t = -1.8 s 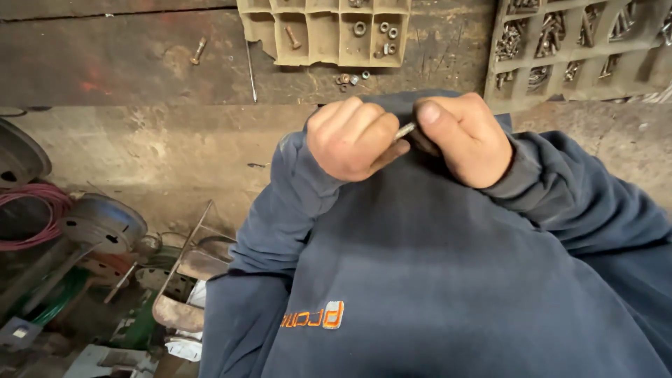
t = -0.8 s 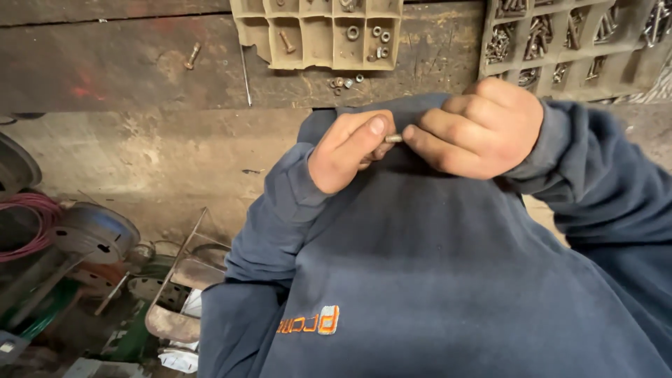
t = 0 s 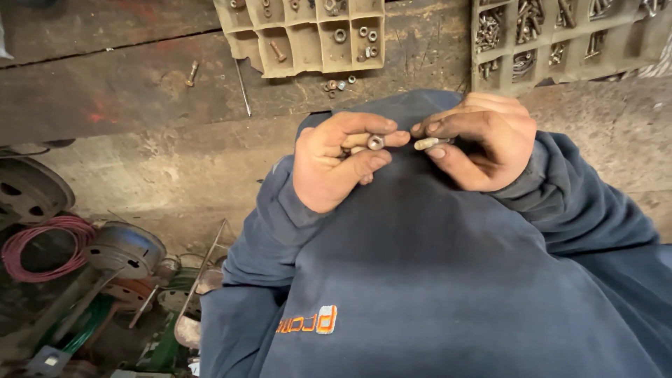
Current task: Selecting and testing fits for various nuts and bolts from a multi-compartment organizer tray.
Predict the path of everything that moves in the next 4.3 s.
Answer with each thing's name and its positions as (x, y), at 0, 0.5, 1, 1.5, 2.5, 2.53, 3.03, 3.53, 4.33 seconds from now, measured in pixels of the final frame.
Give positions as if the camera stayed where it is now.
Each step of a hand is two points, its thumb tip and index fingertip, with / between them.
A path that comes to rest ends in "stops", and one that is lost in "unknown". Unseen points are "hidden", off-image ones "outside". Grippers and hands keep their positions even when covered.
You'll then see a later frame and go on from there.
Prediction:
silver steel bolt: (432, 143) (419, 143) (421, 142) (463, 114) (397, 122) (396, 124) (394, 139) (400, 123) (391, 94)
left hand: (379, 155)/(386, 129) (377, 150)/(370, 125) (387, 160)/(375, 133) (353, 65)/(357, 43) (382, 140)/(380, 111) (383, 141)/(382, 113) (382, 144)/(381, 132) (330, 131)/(332, 134) unknown
right hand: (430, 143)/(441, 128) (419, 146)/(429, 129) (418, 146)/(428, 129) (458, 119)/(470, 106) (407, 129)/(410, 115) (407, 130)/(409, 117) (407, 143)/(408, 132) (411, 126)/(413, 126) (396, 109)/(404, 94)

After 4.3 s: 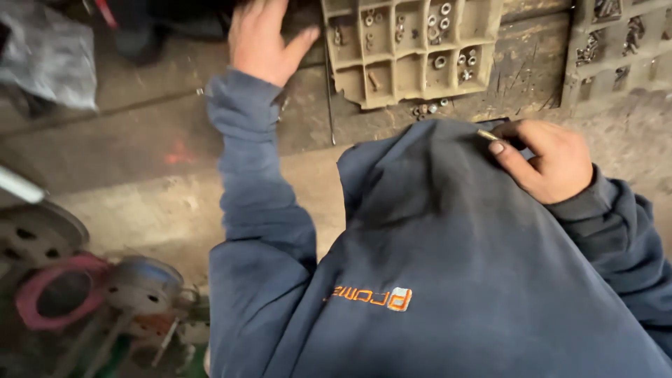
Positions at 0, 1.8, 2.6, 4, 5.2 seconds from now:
silver steel bolt: (488, 135) (500, 136) (496, 142) (470, 154) (380, 123)
right hand: (494, 148)/(500, 136) (501, 150)/(508, 140) (500, 152)/(509, 142) (473, 161)/(473, 153) (511, 123)/(541, 101)

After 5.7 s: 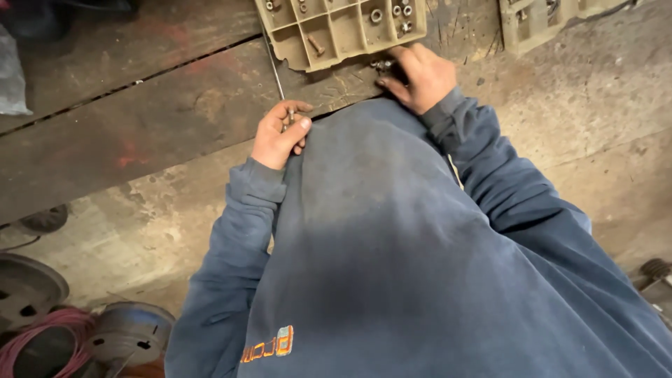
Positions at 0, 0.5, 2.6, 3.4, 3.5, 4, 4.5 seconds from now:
silver steel bolt: (291, 116) (295, 121) (222, 105) (298, 175) (314, 172) (333, 170) (330, 172)
steel hex bolt: hidden hidden (224, 109) (188, 122) stops
rusty bolt: (316, 45) (316, 45) hidden (285, 166) (289, 162) (308, 157) (309, 161)
left hand: (308, 120)/(311, 108) (309, 125)/(312, 113) (225, 112)/(212, 96) (313, 183)/(321, 161) (325, 181)/(329, 158) (342, 179)/(345, 159) (338, 179)/(343, 160)
right hand: (382, 81)/(389, 50) (364, 94)/(364, 64) unknown

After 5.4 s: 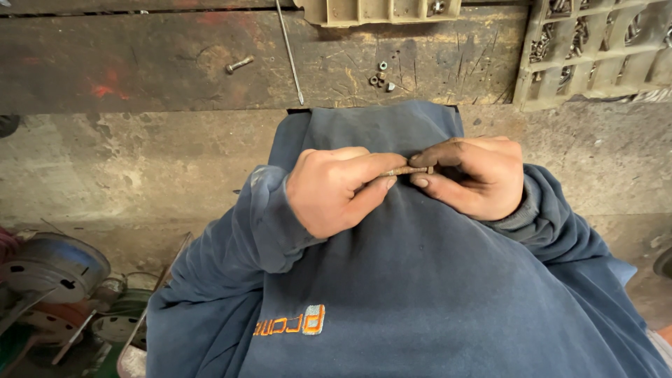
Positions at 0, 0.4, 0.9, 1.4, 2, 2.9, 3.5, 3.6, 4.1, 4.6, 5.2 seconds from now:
silver steel bolt: (390, 172) (380, 172) (380, 174) (382, 169) (378, 174) (227, 51) (227, 51) (227, 51) hidden hidden hidden
rusty bolt: (417, 170) (417, 171) (413, 175) (409, 178) (409, 176) (446, 109) (437, 115) (435, 114) (426, 201) (388, 231) hidden
small silver nut: (382, 65) (382, 65) (382, 65) (382, 65) (382, 65) (367, 73) (359, 77) (360, 77) (429, 115) hidden hidden
left hand: (389, 180)/(401, 161) (391, 181)/(400, 150) (392, 185)/(386, 166) (392, 184)/(394, 150) (384, 174)/(391, 159) (367, 83)/(385, 65) (354, 84)/(358, 69) (359, 90)/(364, 69) (414, 207)/(415, 194) (379, 239)/(376, 233) (410, 232)/(410, 223)
right hand: (420, 177)/(423, 161) (421, 175)/(421, 160) (417, 183)/(418, 165) (417, 182)/(418, 173) (416, 181)/(419, 168) (450, 114)/(459, 101) (442, 121)/(451, 108) (440, 122)/(450, 108) (433, 203)/(438, 184) (398, 227)/(385, 208) (416, 217)/(406, 208)

